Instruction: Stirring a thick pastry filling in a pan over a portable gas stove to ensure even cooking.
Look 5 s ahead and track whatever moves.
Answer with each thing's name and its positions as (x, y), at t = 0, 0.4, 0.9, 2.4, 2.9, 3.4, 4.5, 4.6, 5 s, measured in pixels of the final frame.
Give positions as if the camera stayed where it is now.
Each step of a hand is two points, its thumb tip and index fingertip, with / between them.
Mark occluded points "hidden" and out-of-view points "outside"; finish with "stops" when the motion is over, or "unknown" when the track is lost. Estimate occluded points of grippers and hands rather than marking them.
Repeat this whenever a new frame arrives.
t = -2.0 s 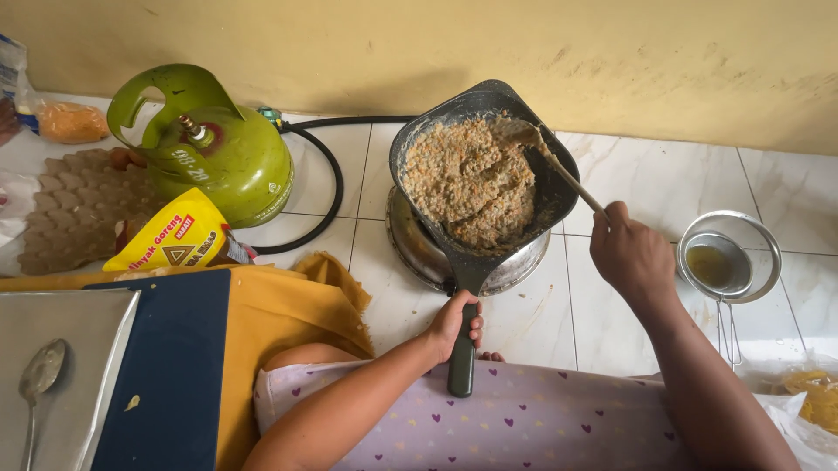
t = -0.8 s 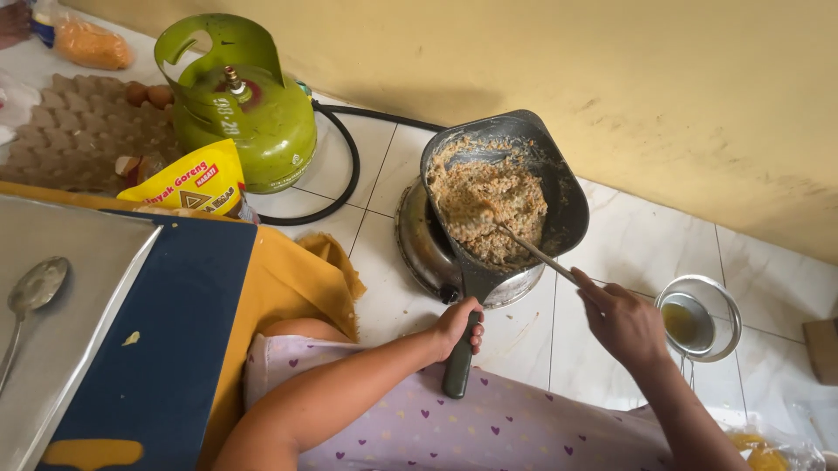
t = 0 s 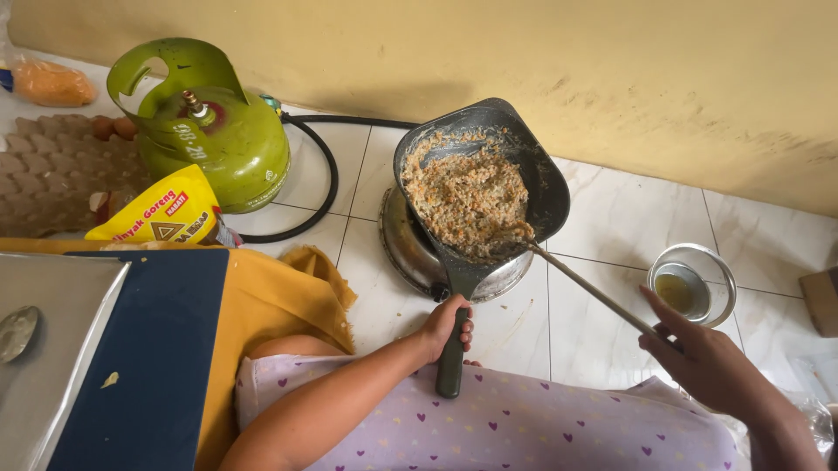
long metal cooking spoon: (579, 283) (545, 269) (522, 248) (511, 208) (512, 213) (515, 213) (535, 188) (513, 181) (481, 198)
right hand: (644, 341)/(636, 290) (579, 308)/(582, 282) (549, 282)/(537, 264) (537, 252)/(532, 236) (535, 257)/(532, 238) (542, 257)/(536, 240) (545, 228)/(547, 212) (532, 228)/(530, 216) (509, 242)/(503, 232)

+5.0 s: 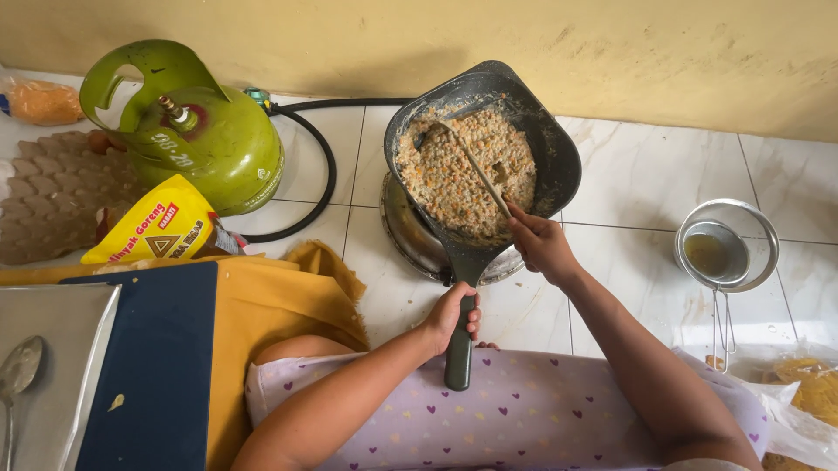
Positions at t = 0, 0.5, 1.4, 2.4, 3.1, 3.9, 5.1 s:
long metal cooking spoon: (481, 177) (496, 201) (555, 214) (528, 237) (479, 215) (493, 220) (480, 233)
right hand: (514, 221)/(507, 210) (557, 239)/(548, 225) (635, 237)/(625, 217) (598, 272)/(589, 270) (522, 269)/(517, 247) (548, 271)/(537, 250) (524, 309)/(509, 263)

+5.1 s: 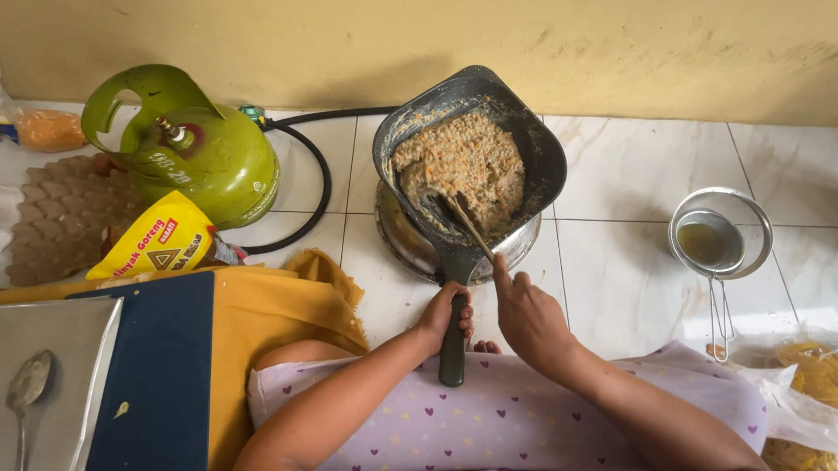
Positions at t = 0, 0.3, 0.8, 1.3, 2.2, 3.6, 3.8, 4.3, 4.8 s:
long metal cooking spoon: (471, 230) (474, 197) (538, 179) (550, 162) (515, 206) (506, 190) (511, 188) (549, 197) (478, 221)
right hand: (517, 303)/(501, 258) (514, 244)/(503, 216) (599, 223)/(583, 206) (583, 206)/(582, 192) (584, 254)/(562, 230) (522, 232)/(520, 208) (535, 225)/(533, 200) (619, 252)/(608, 224) (523, 267)/(509, 245)

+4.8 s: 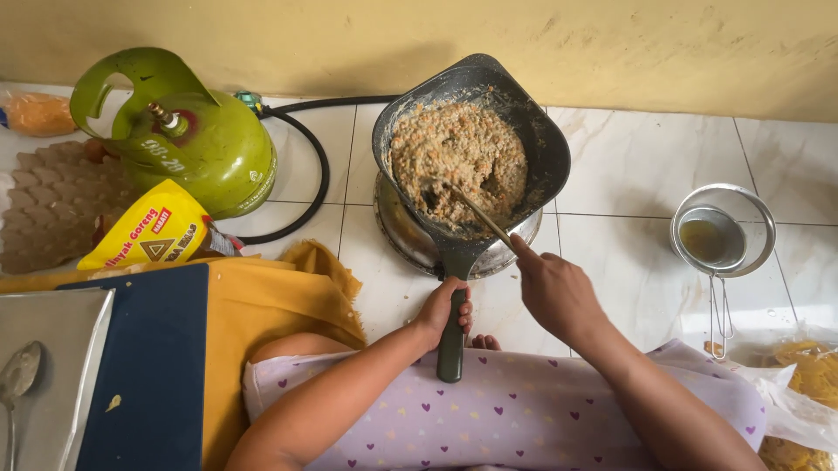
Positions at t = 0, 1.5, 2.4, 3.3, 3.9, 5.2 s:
long metal cooking spoon: (481, 215) (502, 185) (574, 225) (533, 211) (526, 207) (501, 214)
right hand: (525, 263)/(511, 240) (528, 232)/(523, 207) (653, 281)/(634, 248) (581, 256)/(562, 230) (570, 255)/(552, 227) (555, 254)/(534, 230)

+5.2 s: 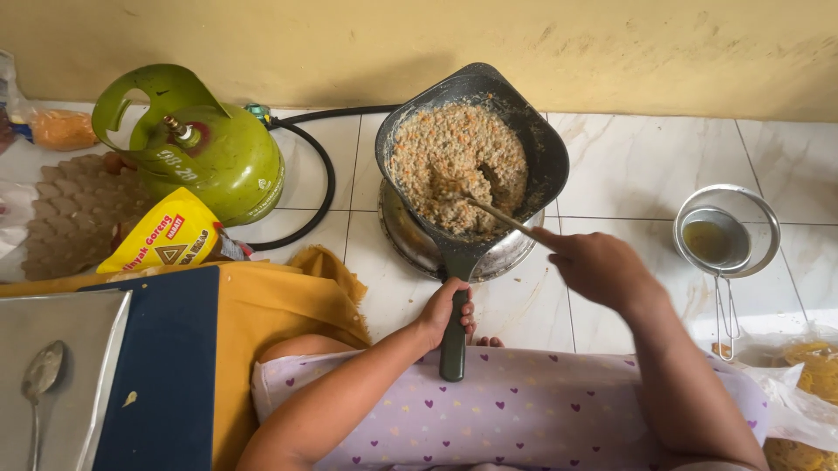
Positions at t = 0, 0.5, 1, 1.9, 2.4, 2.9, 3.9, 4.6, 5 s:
long metal cooking spoon: (500, 216) (563, 202) (540, 171) (514, 213) (531, 244) (502, 240) (487, 182) (564, 229) (513, 227)
right hand: (554, 254)/(533, 231) (614, 237)/(603, 222) (556, 211)/(561, 198) (566, 254)/(555, 233) (588, 293)/(570, 263) (547, 307)/(517, 259) (501, 234)/(498, 208) (646, 282)/(623, 251) (566, 280)/(542, 253)

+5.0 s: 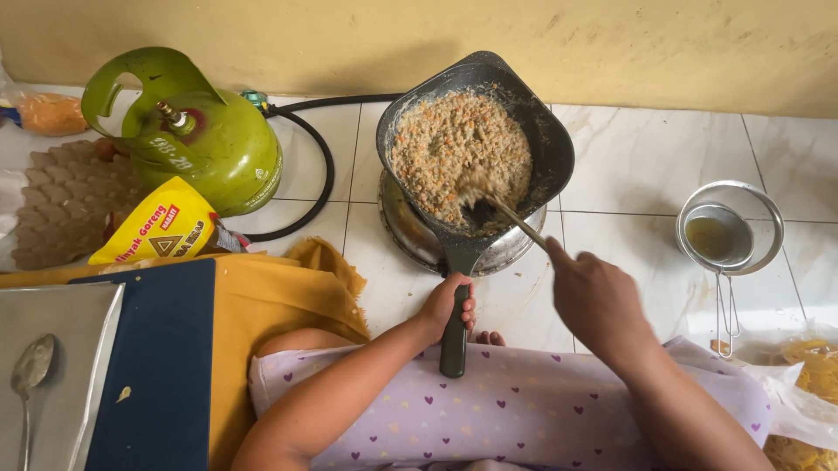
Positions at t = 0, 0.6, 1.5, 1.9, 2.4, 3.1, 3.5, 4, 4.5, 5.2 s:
long metal cooking spoon: (517, 221) (522, 213) (504, 193) (549, 164) (485, 149) (527, 200) (577, 221) (560, 235) (479, 217) (507, 213)
right hand: (570, 275)/(546, 247) (564, 244)/(551, 224) (547, 234)/(532, 217) (602, 217)/(595, 191) (514, 199)/(512, 181) (595, 225)/(581, 210) (660, 257)/(645, 236) (638, 270)/(629, 252) (527, 275)/(518, 253) (568, 253)/(554, 240)

